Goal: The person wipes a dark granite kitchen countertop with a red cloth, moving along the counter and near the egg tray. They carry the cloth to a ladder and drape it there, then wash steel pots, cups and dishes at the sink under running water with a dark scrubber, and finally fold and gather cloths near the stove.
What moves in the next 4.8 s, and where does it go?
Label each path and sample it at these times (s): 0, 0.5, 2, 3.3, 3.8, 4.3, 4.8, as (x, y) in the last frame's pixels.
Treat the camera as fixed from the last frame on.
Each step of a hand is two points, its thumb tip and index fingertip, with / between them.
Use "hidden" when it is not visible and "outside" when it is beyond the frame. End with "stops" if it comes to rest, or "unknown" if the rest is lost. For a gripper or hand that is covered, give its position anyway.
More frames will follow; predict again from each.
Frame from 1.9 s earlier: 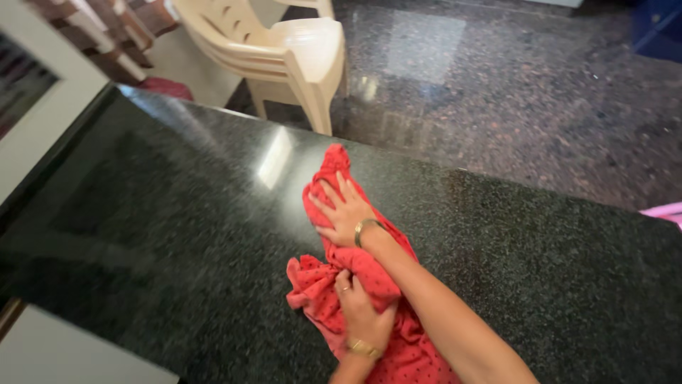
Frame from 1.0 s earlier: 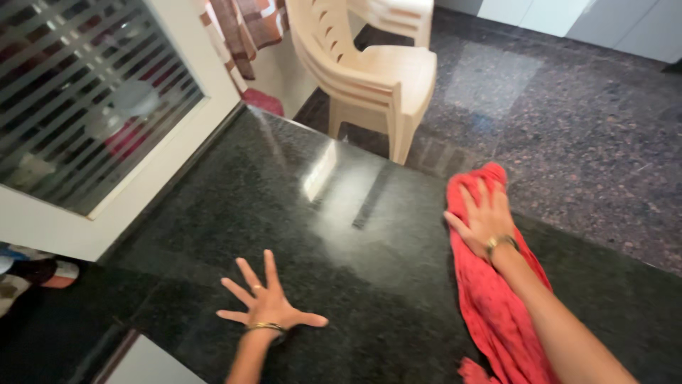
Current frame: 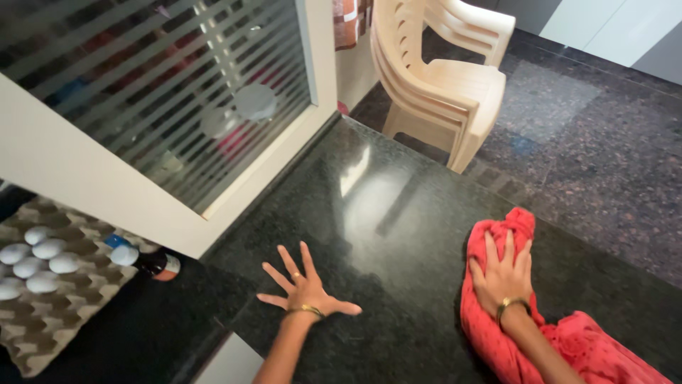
red dotted cloth: (520, 318) (424, 238) (493, 283) (329, 347) (626, 363) (453, 332) (335, 354)
left hand: (359, 311)/(299, 244) (367, 322)/(301, 251) (351, 356)/(310, 267) (291, 337)/(248, 306) (369, 345)/(347, 320) (338, 311)/(322, 286) (252, 325)/(247, 300)
right hand: (471, 261)/(489, 231) (350, 171)/(354, 142) (500, 220)/(523, 201) outside/(291, 349) (614, 371)/(648, 338) (499, 328)/(473, 324) (313, 363)/(336, 325)

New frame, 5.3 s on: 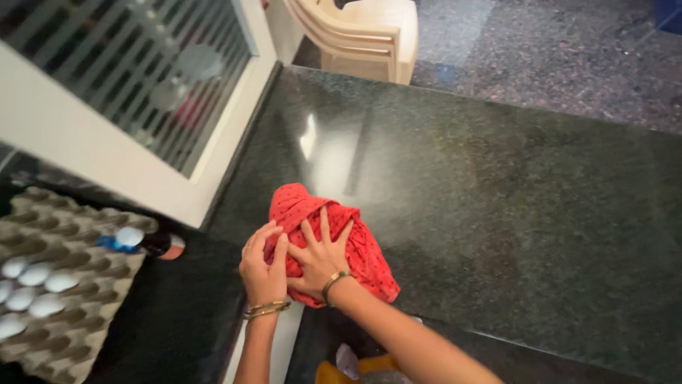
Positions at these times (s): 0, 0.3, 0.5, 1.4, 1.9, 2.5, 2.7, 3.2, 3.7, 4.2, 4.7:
red dotted cloth: (328, 243) (483, 268) (567, 283) (406, 182) (505, 226) (352, 142) (456, 125) (632, 188) (399, 217) (662, 246) (424, 218)
left hand: (281, 239)/(278, 231) (332, 243)/(307, 195) (338, 247)/(291, 187) (341, 237)/(315, 199) (359, 227)/(311, 153) (350, 237)/(311, 158) (337, 187)/(357, 122) (396, 221)/(362, 160) (354, 227)/(335, 165) (419, 253)/(399, 182) (364, 270)/(351, 226)
right hand: (283, 277)/(282, 237) (443, 283)/(469, 256) (519, 280)/(557, 264) (374, 199)/(389, 168) (469, 238)/(487, 208) (332, 167)/(333, 134) (428, 132)/(445, 108) (584, 176)/(624, 168) (386, 261)/(376, 223) (615, 243)/(658, 226) (392, 242)/(401, 207)

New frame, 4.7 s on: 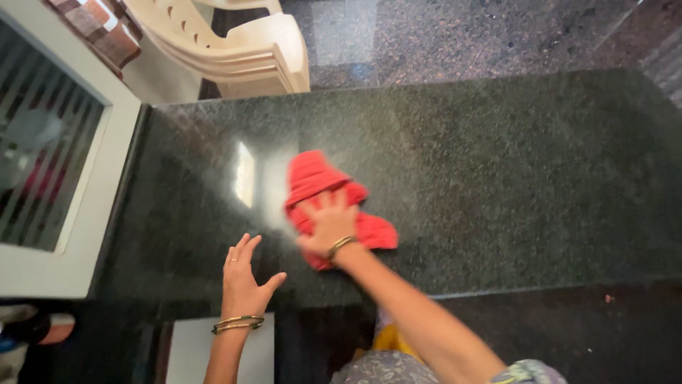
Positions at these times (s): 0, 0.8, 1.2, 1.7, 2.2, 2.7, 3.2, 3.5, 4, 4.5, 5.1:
red dotted cloth: (328, 209) (486, 222) (328, 279) (623, 255) (406, 266) (578, 189) (470, 197) (409, 149) (578, 141) (392, 142) (588, 102)
left hand: (282, 277)/(256, 239) (277, 294)/(267, 266) (359, 267)/(356, 244) (358, 265)/(356, 244) (367, 264)/(365, 244) (406, 218)/(388, 169) (405, 223)/(366, 161) (406, 225)/(365, 159) (415, 221)/(370, 153) (417, 226)/(364, 162) (501, 203)/(460, 147)
right hand: (304, 241)/(305, 206) (441, 221)/(472, 197) (307, 314)/(313, 267) (578, 256)/(615, 235) (375, 299)/(381, 265) (545, 188)/(565, 174) (451, 227)/(450, 197) (392, 173)/(392, 145) (538, 140)/(569, 122) (369, 165)/(370, 136) (556, 105)/(579, 82)

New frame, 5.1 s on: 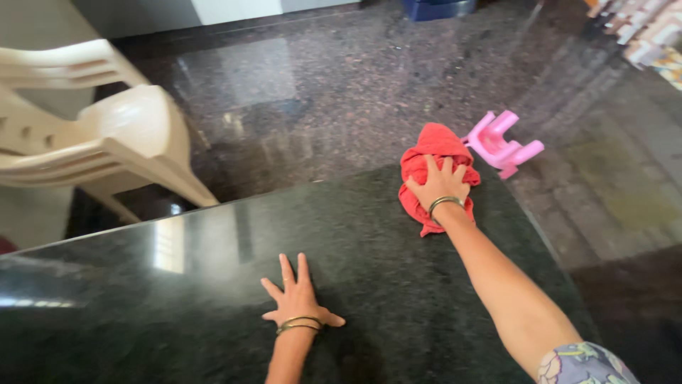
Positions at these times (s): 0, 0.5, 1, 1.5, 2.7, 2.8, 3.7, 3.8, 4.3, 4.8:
red dotted cloth: (438, 175) (547, 277) (511, 247) (302, 318) (359, 306) (304, 339) (546, 305) (560, 324) outside outside
left hand: (344, 326)/(299, 255) (344, 323)/(299, 251) (349, 323)/(307, 250) (244, 318)/(198, 296) outside outside outside/(282, 374) outside/(282, 370) outside/(297, 373) outside
right hand: (407, 181)/(427, 153) (509, 263)/(552, 246) (470, 248)/(496, 221) (310, 373)/(287, 336) (328, 337)/(331, 293) outside/(272, 337) (507, 311)/(538, 277) (517, 315)/(557, 287) (442, 368)/(504, 355) outside

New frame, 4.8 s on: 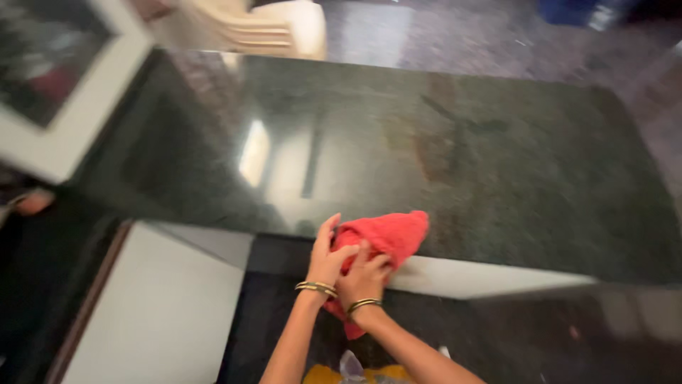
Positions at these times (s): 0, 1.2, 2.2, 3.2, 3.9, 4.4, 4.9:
red dotted cloth: (373, 252) (199, 212) (184, 199) (461, 140) (336, 176) (315, 215) (444, 246)
left hand: (355, 247)/(338, 216) (168, 218)/(161, 211) (117, 216)/(119, 213) (233, 196)/(207, 147) (214, 165)/(203, 139) (228, 190)/(226, 168) (365, 200)/(370, 178)
right hand: (333, 267)/(370, 240) (204, 247)/(169, 217) (164, 231)/(162, 181) (432, 129)/(470, 118) (313, 192)/(328, 161) (281, 220)/(311, 196) (413, 267)/(439, 226)

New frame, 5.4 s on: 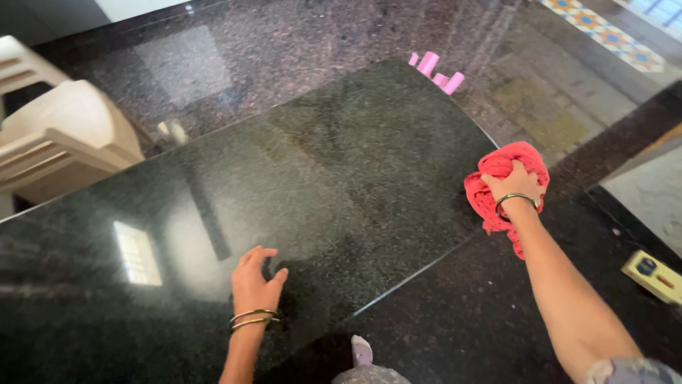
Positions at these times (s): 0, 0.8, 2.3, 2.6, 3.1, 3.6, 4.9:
red dotted cloth: (508, 188) (304, 198) (360, 146) (167, 256) (296, 128) (438, 113) (289, 370)
left hand: (284, 272)/(272, 253) (208, 266)/(195, 252) (166, 282)/(147, 274) (140, 285)/(118, 279) (227, 229)/(198, 211) (285, 240)/(250, 193) (241, 324)/(224, 315)
right hand: (480, 177)/(514, 159) (289, 228)/(288, 192) (330, 153)/(352, 124) (169, 293)/(133, 265) (283, 151)/(279, 115) (412, 114)/(439, 89) outside/(268, 355)

